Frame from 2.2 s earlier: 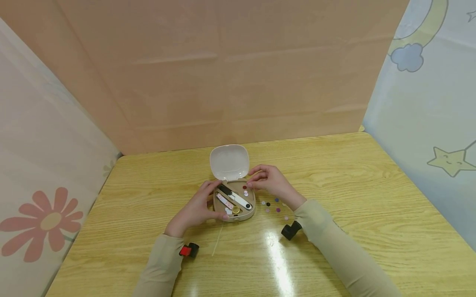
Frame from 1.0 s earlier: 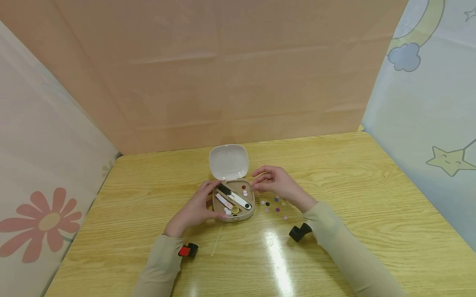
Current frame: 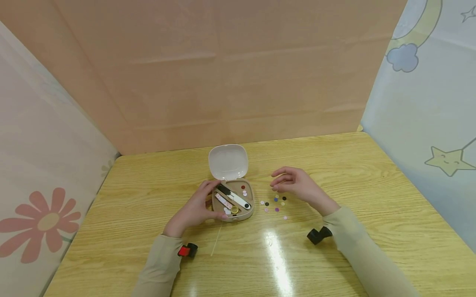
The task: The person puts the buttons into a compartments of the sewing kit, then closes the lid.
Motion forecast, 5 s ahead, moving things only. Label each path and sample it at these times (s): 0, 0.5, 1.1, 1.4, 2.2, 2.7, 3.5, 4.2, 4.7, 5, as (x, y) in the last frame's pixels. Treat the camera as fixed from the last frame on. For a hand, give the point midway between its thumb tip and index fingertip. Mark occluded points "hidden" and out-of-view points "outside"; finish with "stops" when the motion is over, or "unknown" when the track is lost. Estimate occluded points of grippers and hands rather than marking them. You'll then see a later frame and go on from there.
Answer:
right hand: (277, 183) (283, 184) (287, 187) (288, 188) (289, 192) stops

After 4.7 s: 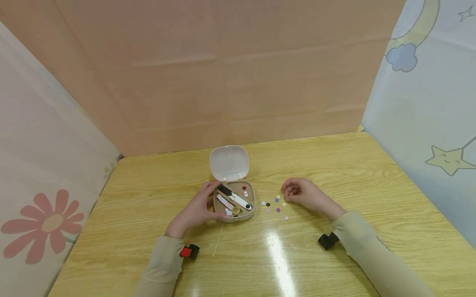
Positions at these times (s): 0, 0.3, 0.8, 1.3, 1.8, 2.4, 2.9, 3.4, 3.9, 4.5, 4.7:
black button: (285, 199) (286, 198) (283, 190) (281, 190) (275, 189) (263, 187) (255, 190) (249, 191) stops
right hand: (289, 197) (290, 195) (287, 186) (284, 185) (279, 184) (267, 183) (258, 187) (253, 187) (251, 187) (252, 186) (255, 184)

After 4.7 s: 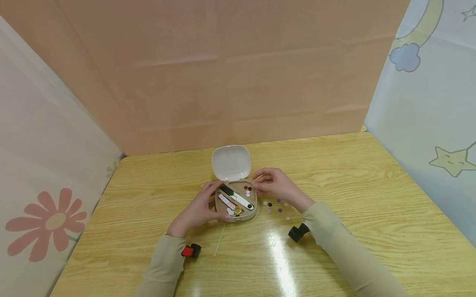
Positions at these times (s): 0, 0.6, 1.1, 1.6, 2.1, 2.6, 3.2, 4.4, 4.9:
right hand: (256, 184) (271, 183) (282, 187) (288, 194) (290, 201) (291, 205) (291, 212) (289, 215) (289, 217)

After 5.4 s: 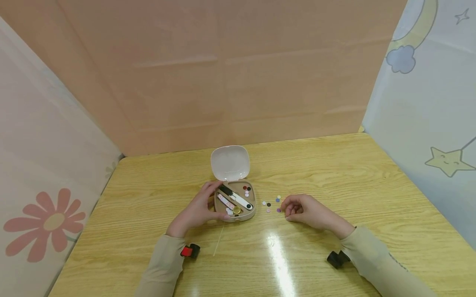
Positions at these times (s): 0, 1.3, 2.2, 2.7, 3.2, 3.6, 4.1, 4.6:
pale pink button: (286, 218) (286, 214) (284, 203) (277, 194) (271, 190) (263, 186) (255, 186) (249, 186)
right hand: (288, 218) (289, 213) (286, 200) (279, 190) (273, 185) (266, 181) (257, 181) (252, 182)

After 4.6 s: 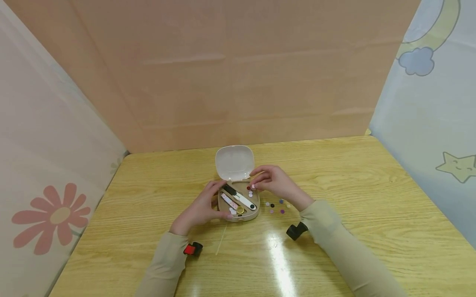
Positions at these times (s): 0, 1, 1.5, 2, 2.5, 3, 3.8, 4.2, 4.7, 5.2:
right hand: (256, 182) (253, 185) (257, 183) (269, 185) (279, 188) (286, 191) (292, 196) (292, 199) (292, 201) (291, 202)

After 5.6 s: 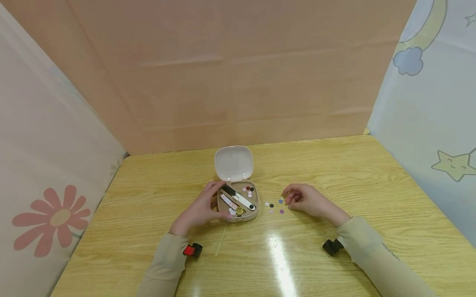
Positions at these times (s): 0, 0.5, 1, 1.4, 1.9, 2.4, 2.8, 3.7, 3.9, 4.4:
pale yellow button: (287, 206) (287, 205) (288, 204) (287, 203) (286, 200) (283, 198) (280, 196) (273, 191) (270, 191) (262, 190)
right hand: (291, 204) (291, 204) (291, 202) (291, 199) (290, 196) (286, 193) (283, 190) (276, 186) (273, 186) (266, 186)

